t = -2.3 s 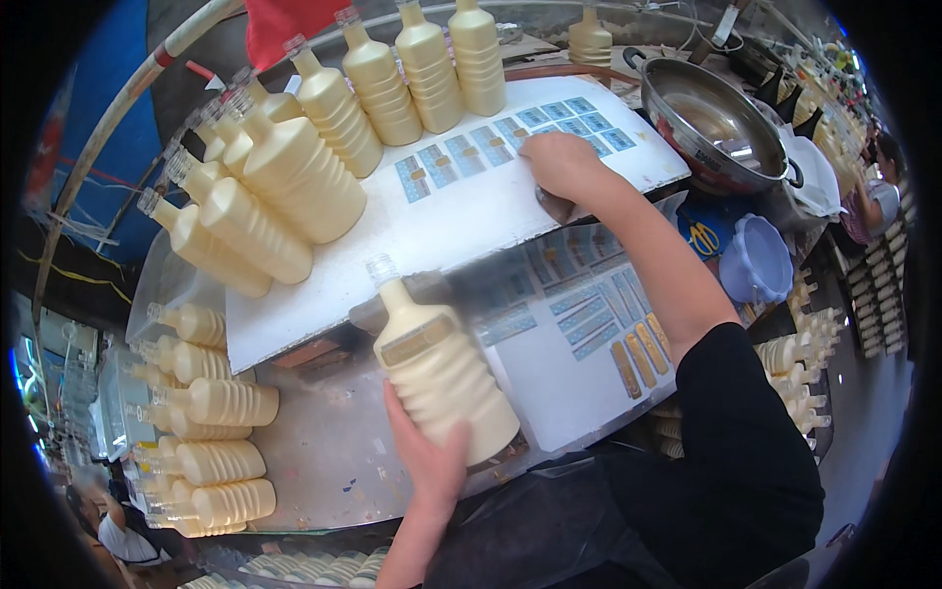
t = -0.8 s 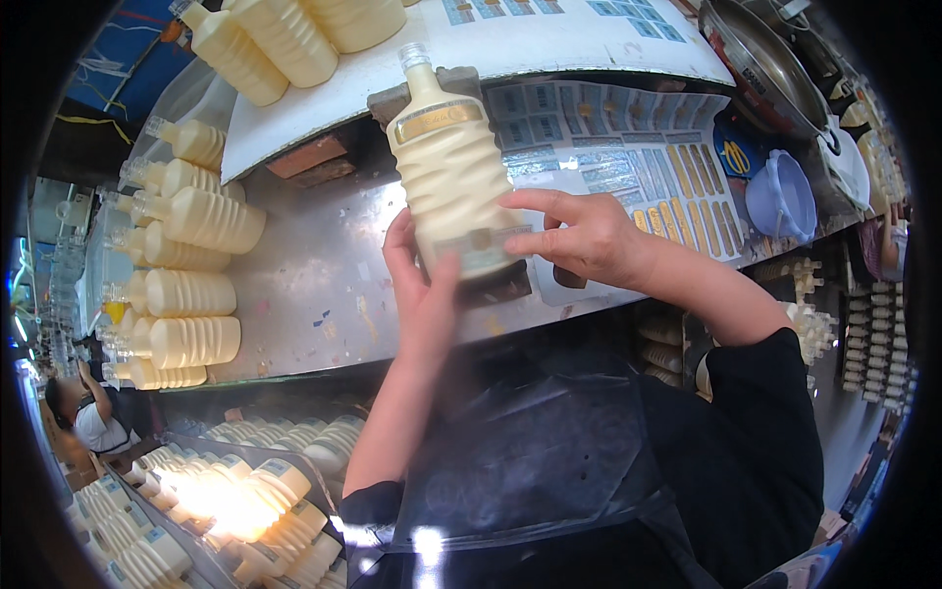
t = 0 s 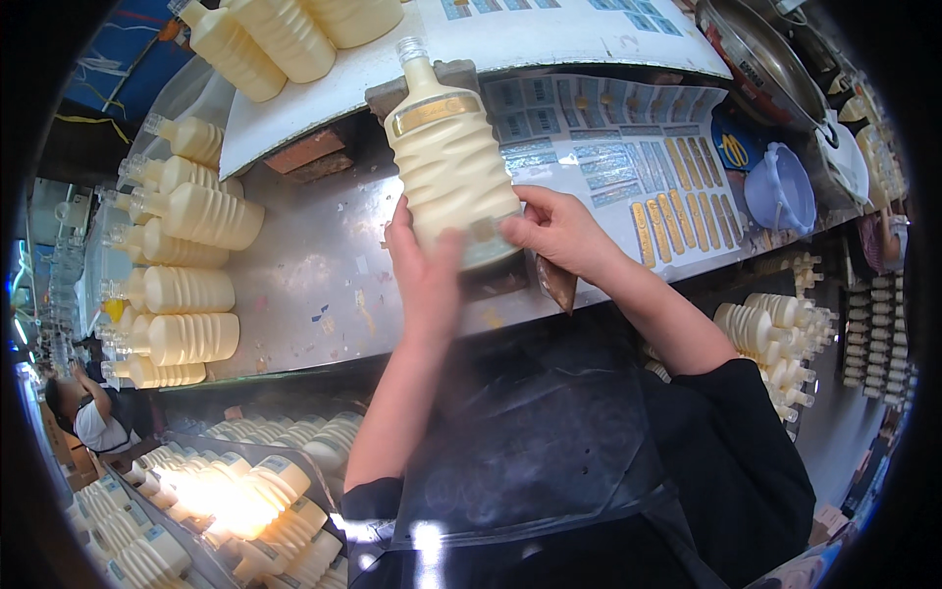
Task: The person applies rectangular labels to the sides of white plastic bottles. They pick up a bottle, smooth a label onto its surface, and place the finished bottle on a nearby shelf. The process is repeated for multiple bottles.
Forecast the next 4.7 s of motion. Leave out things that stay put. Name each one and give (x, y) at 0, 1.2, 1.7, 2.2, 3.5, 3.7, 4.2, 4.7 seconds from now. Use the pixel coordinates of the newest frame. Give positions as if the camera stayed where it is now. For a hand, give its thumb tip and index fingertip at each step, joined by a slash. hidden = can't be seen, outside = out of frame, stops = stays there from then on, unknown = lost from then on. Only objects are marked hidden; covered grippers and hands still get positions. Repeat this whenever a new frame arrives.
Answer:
brown flat scraper: (555, 281) (546, 287) (567, 280) (553, 294) (544, 286) (543, 286) (527, 214) (508, 248)
left hand: (451, 229)/(408, 197) (440, 237)/(408, 202) (417, 247)/(401, 213) (436, 244)/(410, 212) (429, 239)/(410, 211) (430, 238)/(409, 212) (457, 252)/(402, 214) (430, 251)/(405, 217)
right hand: (497, 227)/(496, 206) (492, 227)/(498, 203) (516, 216)/(497, 204) (504, 224)/(495, 200) (504, 222)/(494, 208) (504, 222)/(493, 207) (526, 215)/(518, 194) (518, 247)/(506, 225)

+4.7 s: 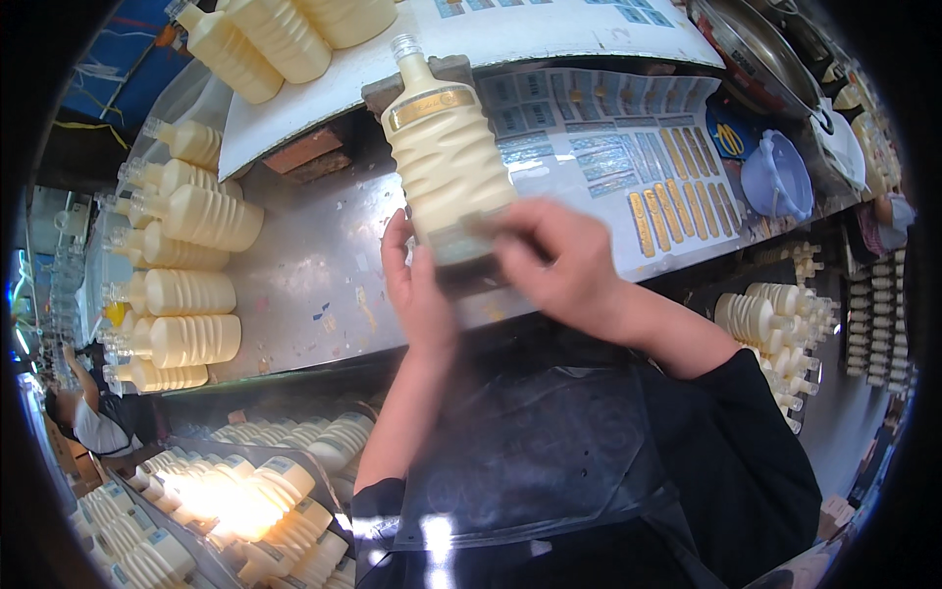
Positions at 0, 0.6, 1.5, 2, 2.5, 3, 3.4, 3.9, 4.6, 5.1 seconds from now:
brown flat scraper: (508, 239) (541, 219) (466, 274) (456, 251) (504, 220) (544, 244) (493, 253) (506, 245) (544, 207) hidden
blue label with gold emblem: (467, 228) (473, 226) (493, 217) (500, 215) (487, 222) (476, 229) (472, 232) (467, 235) (475, 225) (484, 223)
left hand: (430, 245)/(405, 212) (433, 225)/(405, 202) (433, 223)/(420, 201) (404, 222)/(423, 197) (392, 230)/(415, 199) (445, 230)/(409, 207) (476, 270)/(440, 227) (469, 250)/(409, 211) (433, 223)/(415, 196) (414, 218)/(420, 194)
right hand: (517, 237)/(505, 215) (544, 211)/(545, 177) (507, 288)/(480, 275) (475, 305)/(463, 288) (500, 223)/(514, 201) (547, 222)/(553, 209) (506, 241)/(503, 211) (524, 224)/(523, 204) (548, 218)/(549, 197) (466, 304)/(437, 283)

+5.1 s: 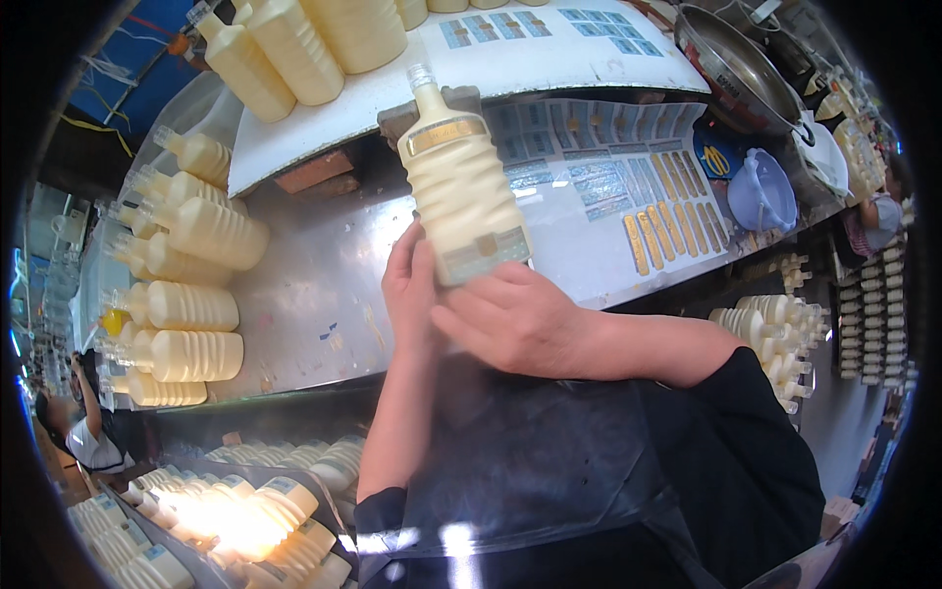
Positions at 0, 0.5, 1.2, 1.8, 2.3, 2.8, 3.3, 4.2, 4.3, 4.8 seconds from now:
cream ribbed bottle: (462, 188) (454, 188) (440, 192) (455, 186) (462, 186) (456, 178) stops
brown flat scraper: hidden hidden (588, 286) hidden hidden (611, 317) (578, 267) (537, 187) stops
narrow blue strip label: (608, 209) (608, 209) (608, 209) (592, 218) (593, 272) (563, 229) (484, 182) (452, 145) stops
left hand: (422, 240)/(425, 219) (412, 265)/(419, 235) (469, 265)/(443, 221) (493, 282)/(494, 241) (544, 285)/(549, 264) (569, 250)/(562, 215) (467, 186)/(458, 165) (414, 148)/(410, 145) (413, 148)/(409, 144) (421, 150)/(413, 142)
right hand: (476, 321)/(449, 301) (462, 293)/(454, 281) (580, 247)/(571, 258) (593, 269)/(590, 245) (588, 328)/(588, 292) (592, 234)/(558, 224) (501, 207)/(478, 169) (486, 134)/(493, 139) stops

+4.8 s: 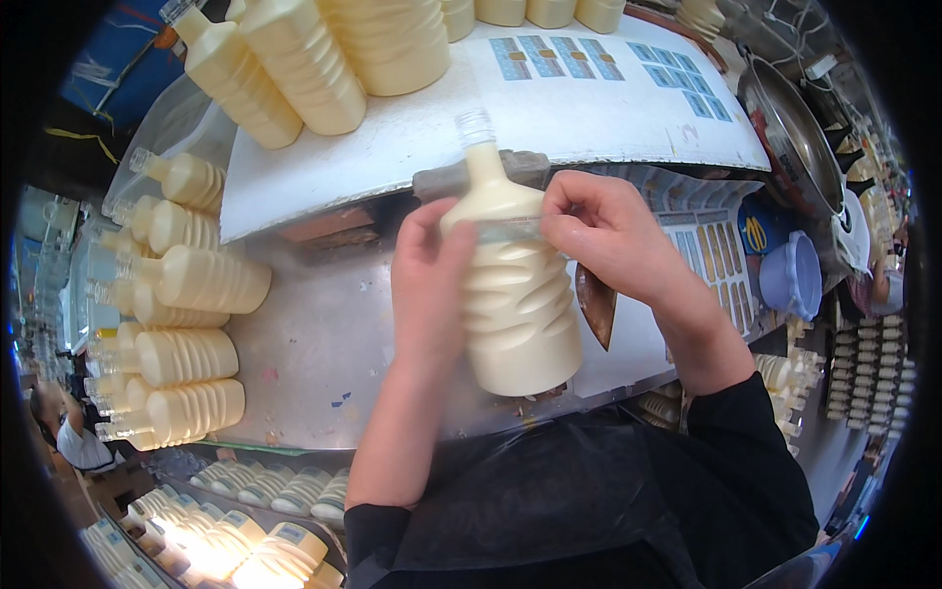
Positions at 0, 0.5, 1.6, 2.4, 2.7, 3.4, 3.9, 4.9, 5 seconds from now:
brown flat scraper: (596, 306) (605, 274) (592, 283) (582, 350) (591, 334) (594, 310) (582, 296) stops
left hand: (466, 224)/(453, 203) (450, 223)/(449, 207) (432, 238)/(431, 207) (481, 280)/(457, 220) (511, 285)/(424, 223) (485, 259)/(444, 217) (454, 232)/(442, 210) (433, 235)/(430, 215) (435, 235)/(430, 214)
right hand: (549, 225)/(553, 231) (554, 200)/(550, 191) (545, 205)/(522, 196) (572, 264)/(549, 214) (571, 248)/(545, 213) (563, 226)/(549, 206) (539, 211)/(526, 206) (527, 212)/(517, 210) (527, 211)/(517, 209)

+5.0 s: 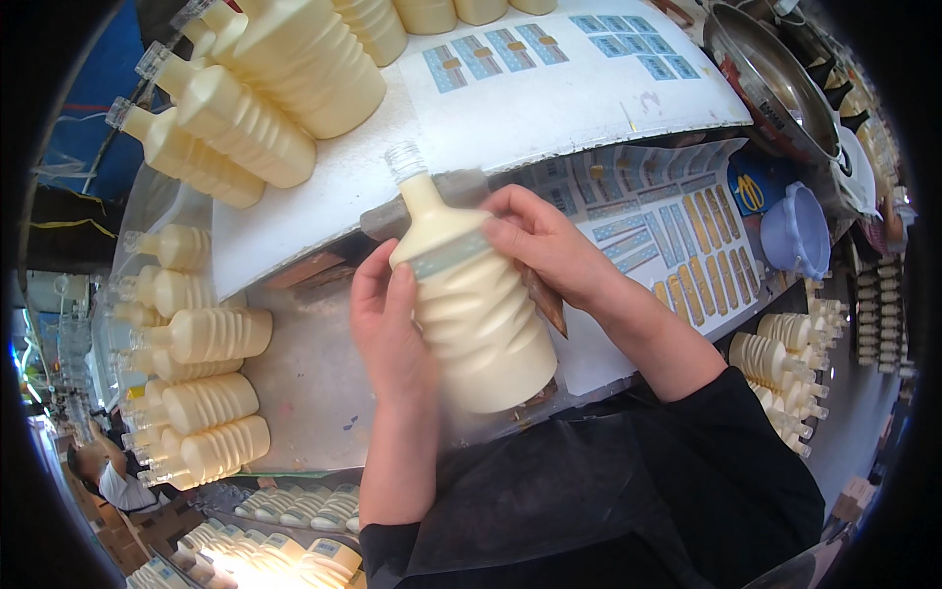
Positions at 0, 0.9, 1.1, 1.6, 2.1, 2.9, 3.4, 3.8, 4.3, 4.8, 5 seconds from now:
cream ribbed bottle: (471, 300) (471, 299) (473, 298) (488, 315) (481, 296) (481, 302) (486, 297) (475, 296) (479, 307) (477, 295) (474, 293)
brown flat scraper: (548, 303) (462, 181) (490, 172) (374, 197) (496, 177) (431, 196) (436, 193) (488, 173) (400, 193) (480, 177) (585, 147)
left hand: (397, 265)/(392, 244) (408, 267)/(403, 243) (416, 272)/(403, 243) (481, 278)/(404, 238) (428, 252)/(413, 235) (399, 258)/(413, 238) (430, 250)/(415, 235) (406, 261)/(408, 239) (458, 277)/(407, 238) (498, 316)/(410, 255) (485, 333)/(407, 271)
right hand: (481, 225)/(476, 222) (469, 180)/(468, 135) (497, 170)/(500, 128) (401, 225)/(385, 176) (507, 173)/(503, 135) (450, 192)/(440, 146) (454, 192)/(442, 150) (499, 173)/(494, 136) (420, 210)/(411, 173) (503, 173)/(499, 132) (596, 137)/(591, 111)

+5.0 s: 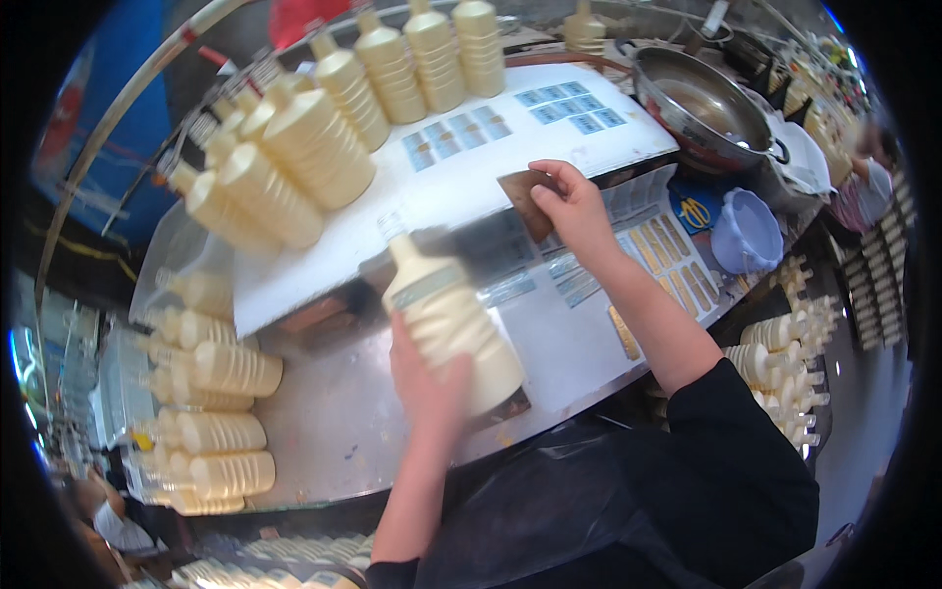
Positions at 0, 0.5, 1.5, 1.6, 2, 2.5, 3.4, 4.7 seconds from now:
brown flat scraper: (528, 202) (600, 186) (620, 218) (620, 227) (599, 303) (556, 409) (551, 407) (487, 341)
small blue rectangular label: (586, 124) (582, 124) (585, 167) (581, 174) (471, 396) (475, 382) stops
left hand: (460, 359)/(395, 312) (454, 371)/(390, 330) (462, 392)/(409, 363) (464, 397)/(411, 367) (449, 387)/(413, 353) stops
right hand: (535, 192)/(530, 172) (593, 145)/(586, 143) (599, 181)/(600, 180) (593, 184)/(592, 183) (522, 382)/(499, 387) (516, 375)/(504, 337) (492, 372)/(493, 329) (495, 356)/(475, 341)

